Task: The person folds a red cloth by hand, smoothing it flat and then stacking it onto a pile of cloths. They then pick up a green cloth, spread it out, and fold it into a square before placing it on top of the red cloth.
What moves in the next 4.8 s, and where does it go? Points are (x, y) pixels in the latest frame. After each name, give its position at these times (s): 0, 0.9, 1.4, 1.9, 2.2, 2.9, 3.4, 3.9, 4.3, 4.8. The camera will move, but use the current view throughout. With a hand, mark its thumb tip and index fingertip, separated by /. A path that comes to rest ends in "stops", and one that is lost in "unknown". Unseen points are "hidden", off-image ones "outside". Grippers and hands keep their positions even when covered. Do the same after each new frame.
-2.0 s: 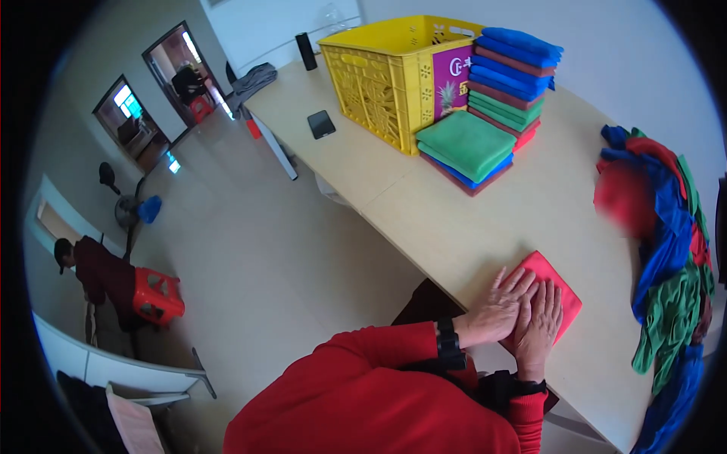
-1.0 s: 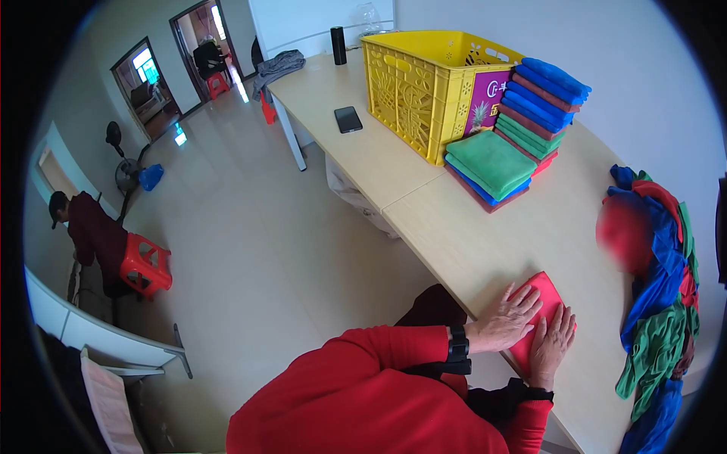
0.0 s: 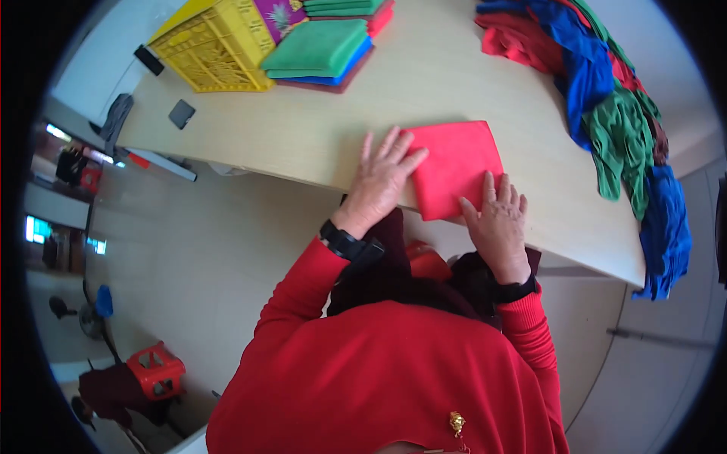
right hand: (469, 200)/(497, 176) (433, 177)/(456, 145) (451, 169)/(473, 143) (451, 169)/(473, 143) (450, 169)/(472, 143) (455, 162)/(476, 138) (413, 170)/(429, 141) (458, 169)/(472, 144) (468, 168)/(483, 142) (451, 159)/(471, 134)

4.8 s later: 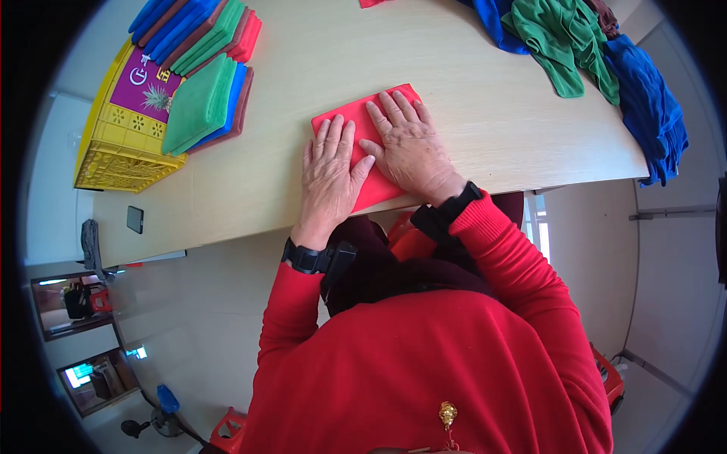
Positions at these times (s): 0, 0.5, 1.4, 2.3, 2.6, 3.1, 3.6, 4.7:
red folded cloth: (374, 148) (373, 148) (374, 152) (375, 148) (377, 147) (380, 148) (388, 149) (382, 148)
left hand: (371, 159)/(348, 123) (372, 160)/(348, 123) (374, 192)/(344, 151) (402, 236)/(381, 183) (398, 227)/(382, 183) (402, 152)/(386, 113) (396, 142)/(373, 103) (398, 167)/(387, 126)
right hand: (363, 141)/(373, 102) (367, 138)/(378, 100) (375, 160)/(378, 130) (377, 146)/(385, 124) (370, 156)/(385, 115) (381, 155)/(397, 114) (378, 156)/(400, 111) (367, 161)/(387, 116)

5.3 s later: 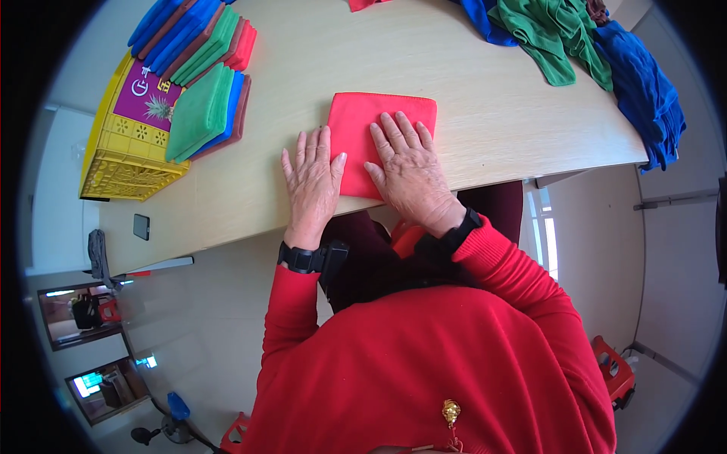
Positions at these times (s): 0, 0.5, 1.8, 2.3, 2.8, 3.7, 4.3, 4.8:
red folded cloth: (379, 146) (382, 145) (378, 145) (380, 146) (384, 145) (295, 218) (178, 96) (187, 102)
left hand: (343, 157)/(323, 129) (367, 152)/(346, 118) (394, 154)/(368, 113) (387, 140)/(365, 103) (349, 155)/(326, 126) (253, 237)/(265, 213) (149, 110)/(157, 100) (158, 113)/(166, 105)
right hand: (369, 163)/(376, 124) (372, 164)/(378, 124) (375, 145)/(385, 107) unknown

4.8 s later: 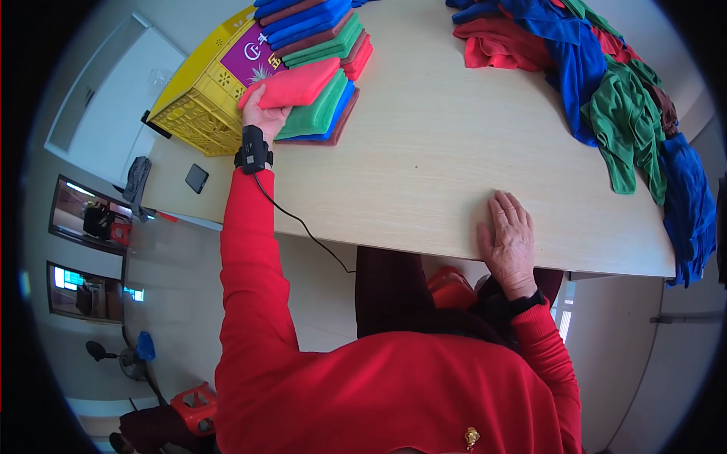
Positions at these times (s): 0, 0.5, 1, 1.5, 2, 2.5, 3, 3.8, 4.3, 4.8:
green cloth: (621, 123) (621, 123) (621, 123) (621, 123) (625, 122) (586, 159) (518, 197) (436, 195) (439, 179) (446, 170)
left hand: (262, 84)/(271, 80) (257, 112)/(263, 112) (278, 122)/(272, 118) (417, 220)/(418, 216) (421, 219)/(420, 215) (420, 221)/(419, 215) (413, 224)/(405, 203) (298, 150)/(307, 147) (204, 127)/(215, 123) (148, 151)/(158, 135)

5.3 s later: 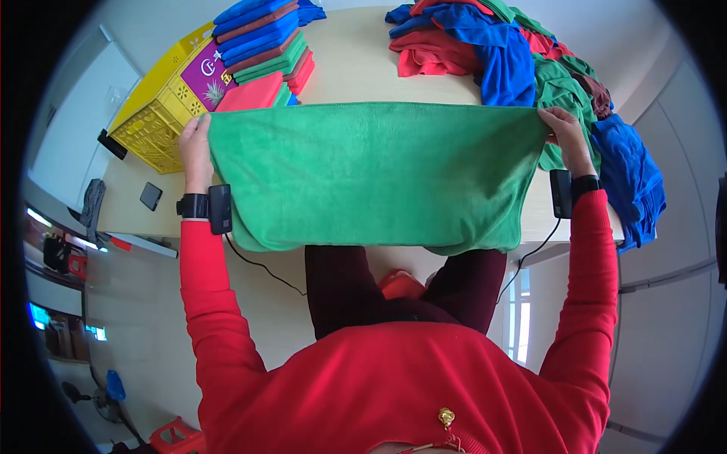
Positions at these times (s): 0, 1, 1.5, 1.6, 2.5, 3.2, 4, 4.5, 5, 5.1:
green cloth: (373, 176) (366, 192) (382, 140) (392, 118) (394, 196) (417, 99) (402, 186) (402, 189) (403, 192) (401, 195)
left hand: (204, 113)/(210, 116) (320, 150)/(321, 152) (197, 62)/(201, 62) (193, 51)/(197, 51) (230, 215)/(238, 211) (189, 86)/(202, 75) (231, 209)/(235, 209) (234, 223)/(239, 221) (243, 210)/(247, 208) (239, 208)/(242, 206)
right hand: (540, 107)/(537, 114) (416, 161)/(413, 165) (578, 76)/(575, 75) (601, 71)/(596, 69) (561, 212)/(557, 211) (644, 133)/(635, 124) (574, 216)/(570, 215) (568, 237)/(565, 234) (552, 220)/(548, 218) (558, 215)/(554, 212)

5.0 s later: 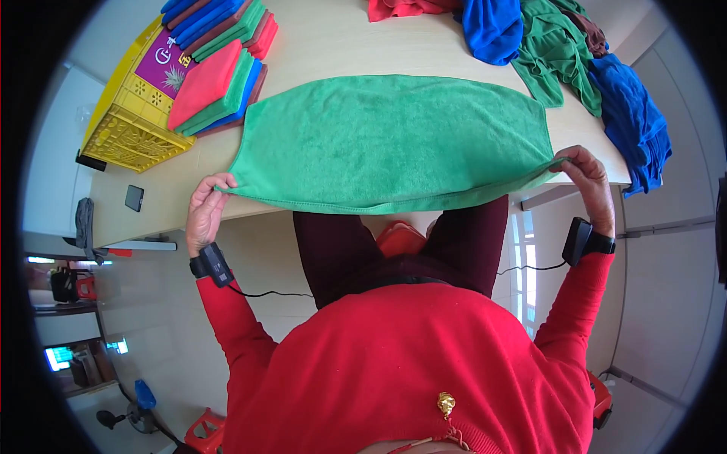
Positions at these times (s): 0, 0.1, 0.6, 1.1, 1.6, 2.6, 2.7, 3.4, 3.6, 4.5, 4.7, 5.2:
green cloth: (392, 144) (391, 148) (389, 147) (371, 145) (372, 140) (366, 146) (367, 142) (378, 75) (366, 74) (333, 75) (304, 85) (402, 118)
left hand: (218, 193)/(222, 190) (213, 192)/(217, 189) (235, 189)/(239, 185) (329, 152)/(339, 149) (355, 157)/(353, 143) (382, 216)/(373, 205) (382, 220)/(372, 209) (211, 161)/(191, 144) (182, 134)/(157, 112) (113, 71)/(116, 52) unknown
right hand: (565, 167)/(561, 164) (572, 162)/(568, 158) (556, 156)/(551, 152) (390, 158)/(381, 152) (372, 162)/(356, 143) (359, 95)/(349, 86) (358, 87)/(349, 77) outside outside outside (462, 54)/(443, 35) (485, 157)/(485, 137)

